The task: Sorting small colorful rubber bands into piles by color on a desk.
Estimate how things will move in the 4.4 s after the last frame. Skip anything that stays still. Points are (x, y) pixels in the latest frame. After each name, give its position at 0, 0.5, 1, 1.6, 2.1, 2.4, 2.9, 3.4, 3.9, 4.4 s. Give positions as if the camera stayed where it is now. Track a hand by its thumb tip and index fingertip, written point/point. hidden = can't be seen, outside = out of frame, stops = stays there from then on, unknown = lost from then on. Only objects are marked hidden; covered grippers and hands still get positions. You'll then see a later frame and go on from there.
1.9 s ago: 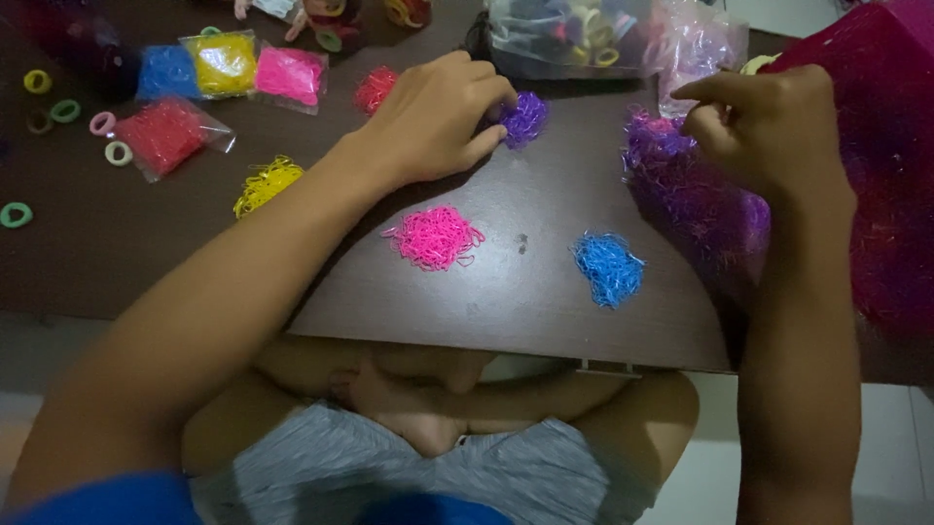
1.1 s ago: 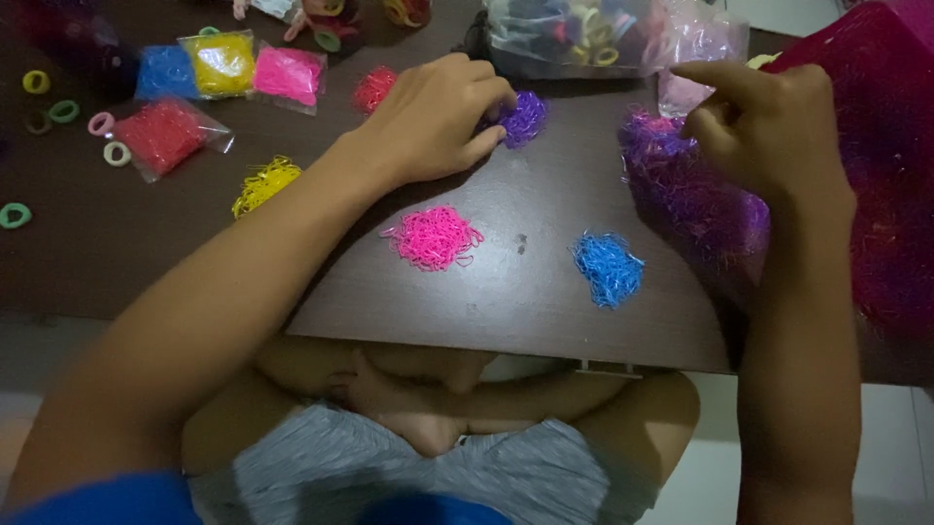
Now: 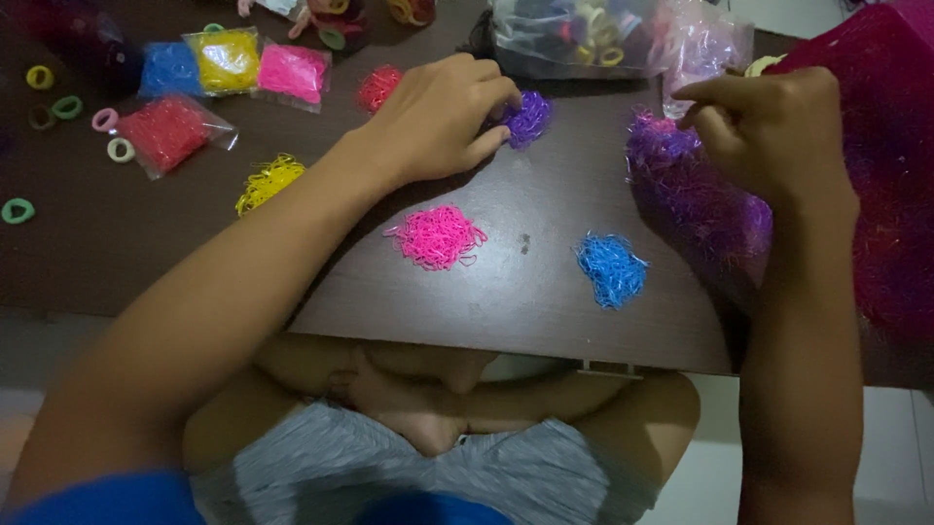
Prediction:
right hand: (714, 101)/(686, 84) (728, 94)/(690, 79) (720, 100)/(686, 85) (699, 142)/(683, 116) (685, 138)/(682, 118) (686, 135)/(683, 115) (649, 201)/(641, 190) (649, 221)/(631, 206) (665, 125)/(653, 112) (693, 112)/(676, 100)

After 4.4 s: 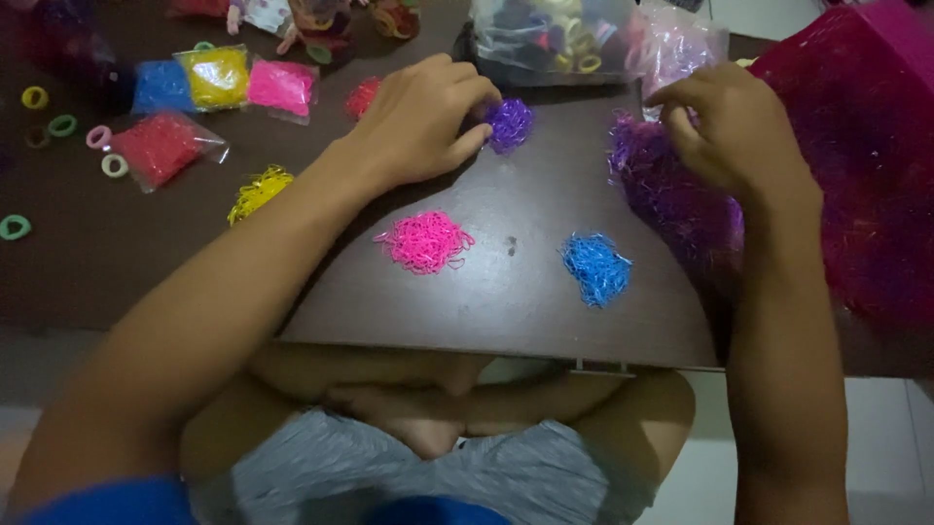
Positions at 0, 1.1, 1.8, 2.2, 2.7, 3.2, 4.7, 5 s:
small yellow rubber band: hidden hidden hidden hidden hidden hidden (516, 134) (296, 114)
left hand: (480, 127)/(486, 107) (481, 119)/(488, 98) (495, 196)/(488, 155) unknown
right hand: (673, 113)/(657, 102) (559, 152)/(556, 150) (595, 104)/(594, 114) (690, 55)/(687, 57) (655, 121)/(646, 106) (636, 128)/(630, 119) (522, 128)/(526, 125) (550, 98)/(561, 79)

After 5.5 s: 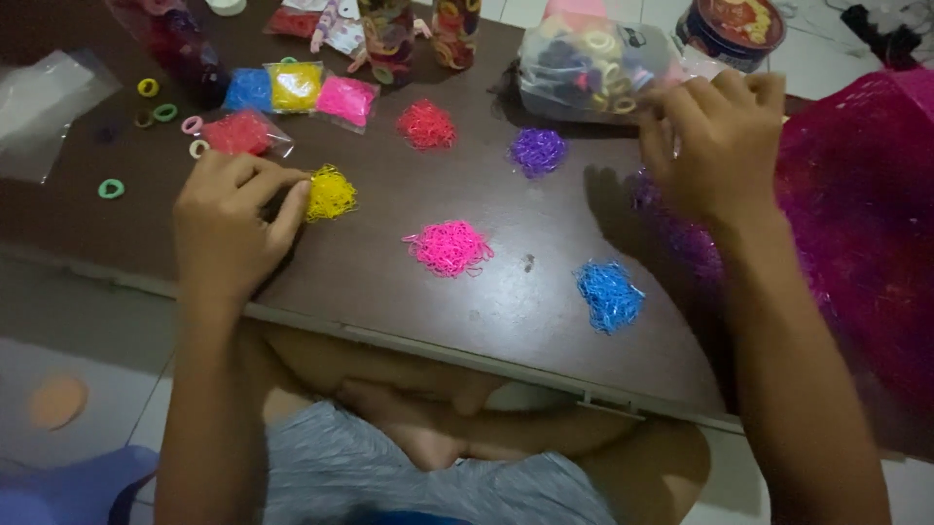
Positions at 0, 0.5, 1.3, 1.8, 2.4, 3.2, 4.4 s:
left hand: (296, 182)/(298, 176) (301, 184)/(298, 163) (565, 255)/(567, 247) (562, 254)/(561, 245) (561, 254)/(561, 246) (558, 255)/(560, 243) (566, 231)/(576, 224)
right hand: (650, 98)/(653, 101) (713, 149)/(695, 147) (731, 172)/(703, 168) (677, 226)/(662, 215) (675, 222)/(667, 214) (673, 225)/(663, 212) (625, 224)/(620, 206)

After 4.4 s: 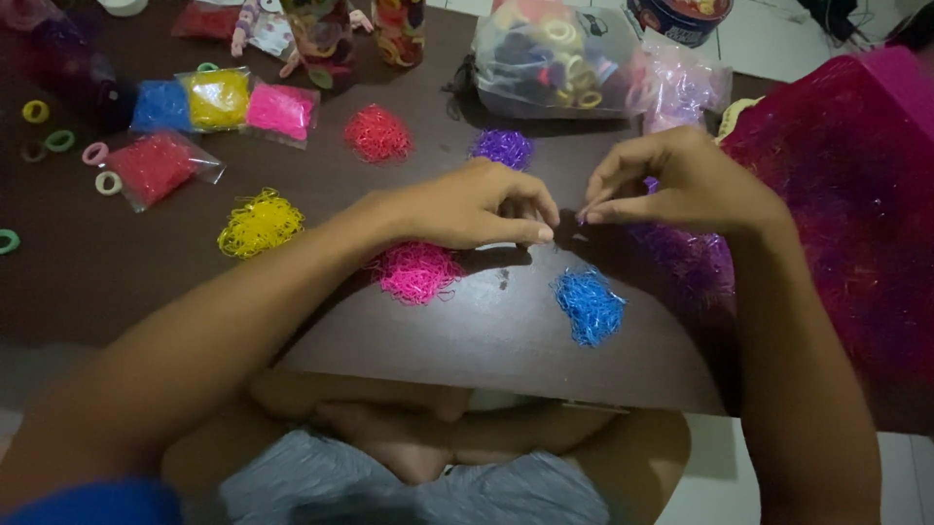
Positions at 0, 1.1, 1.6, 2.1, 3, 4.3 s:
small purple rubber band: (582, 219) (545, 185) hidden hidden hidden hidden
left hand: (538, 239)/(547, 228) (535, 180)/(540, 166) (388, 104)/(390, 97) (387, 107)/(379, 79) (470, 121)/(475, 91) (505, 159)/(511, 148)
right hand: (599, 225)/(592, 206) (557, 195)/(557, 182) (628, 132)/(623, 127) (636, 198)/(616, 181) (596, 175)/(591, 166) (643, 192)/(627, 180)

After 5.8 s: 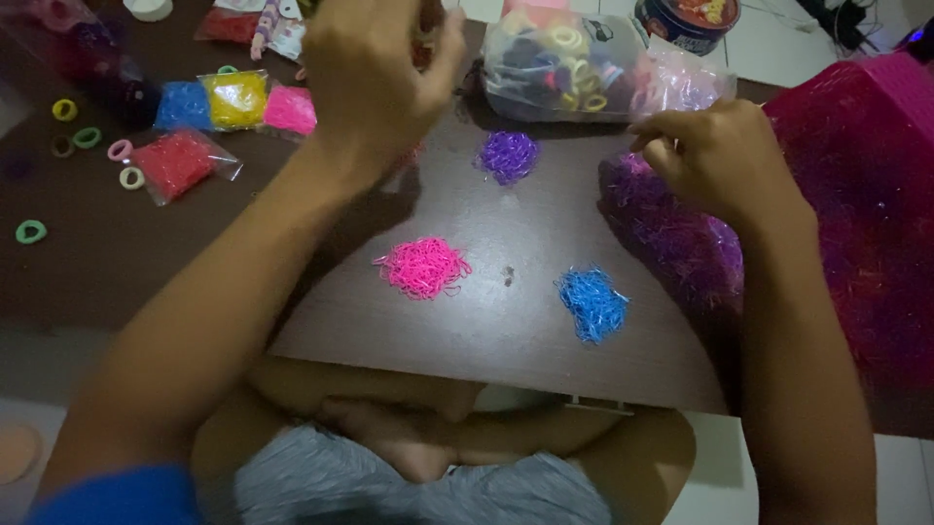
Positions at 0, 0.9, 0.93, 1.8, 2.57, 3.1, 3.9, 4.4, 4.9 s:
left hand: (455, 5)/(443, 20) (470, 175)/(475, 171) (471, 174)/(477, 170) (479, 93)/(481, 82) (493, 123)/(492, 111) (494, 134)/(494, 117) (492, 141)/(493, 122) stops
right hand: (647, 138)/(639, 130) (660, 131)/(645, 122) (664, 129)/(645, 116) (657, 139)/(644, 128) (620, 169)/(615, 150) (617, 165)/(621, 151) (602, 167)/(590, 180) (594, 178)/(549, 170) (689, 165)/(671, 148)

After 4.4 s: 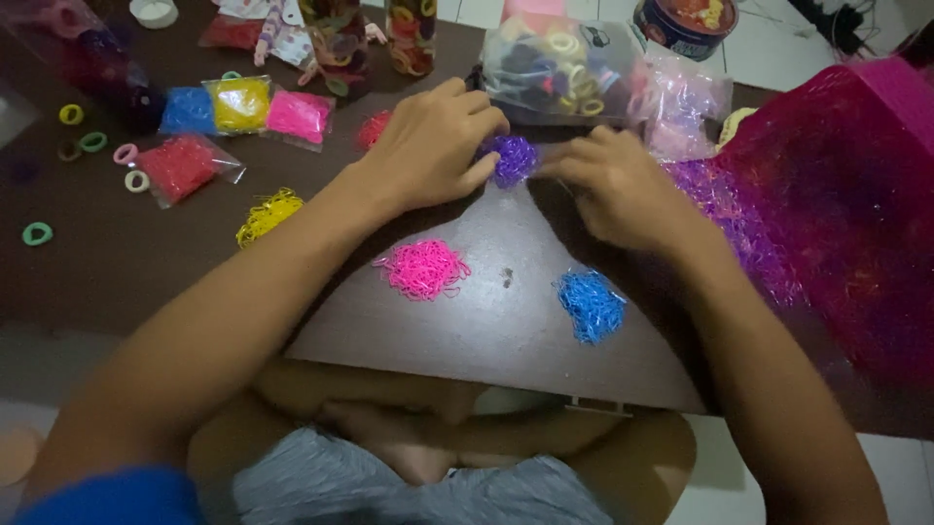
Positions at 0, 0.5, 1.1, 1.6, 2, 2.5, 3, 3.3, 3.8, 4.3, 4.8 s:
left hand: (489, 152)/(492, 130) (489, 150)/(492, 127) (487, 151)/(492, 130) (488, 155)/(491, 134) (487, 155)/(490, 134) (485, 155)/(490, 136) (487, 157)/(490, 136) (486, 156)/(490, 138) (488, 159)/(492, 138) (486, 151)/(492, 129) (216, 334)/(171, 322)
right hand: (590, 181)/(547, 174) (684, 168)/(665, 152) (678, 202)/(665, 182) (664, 199)/(662, 187) (664, 197)/(664, 183) (659, 198)/(658, 189) (668, 211)/(663, 187) (667, 199)/(664, 185) (662, 190)/(658, 179) (623, 259)/(614, 233) (551, 314)/(557, 286)

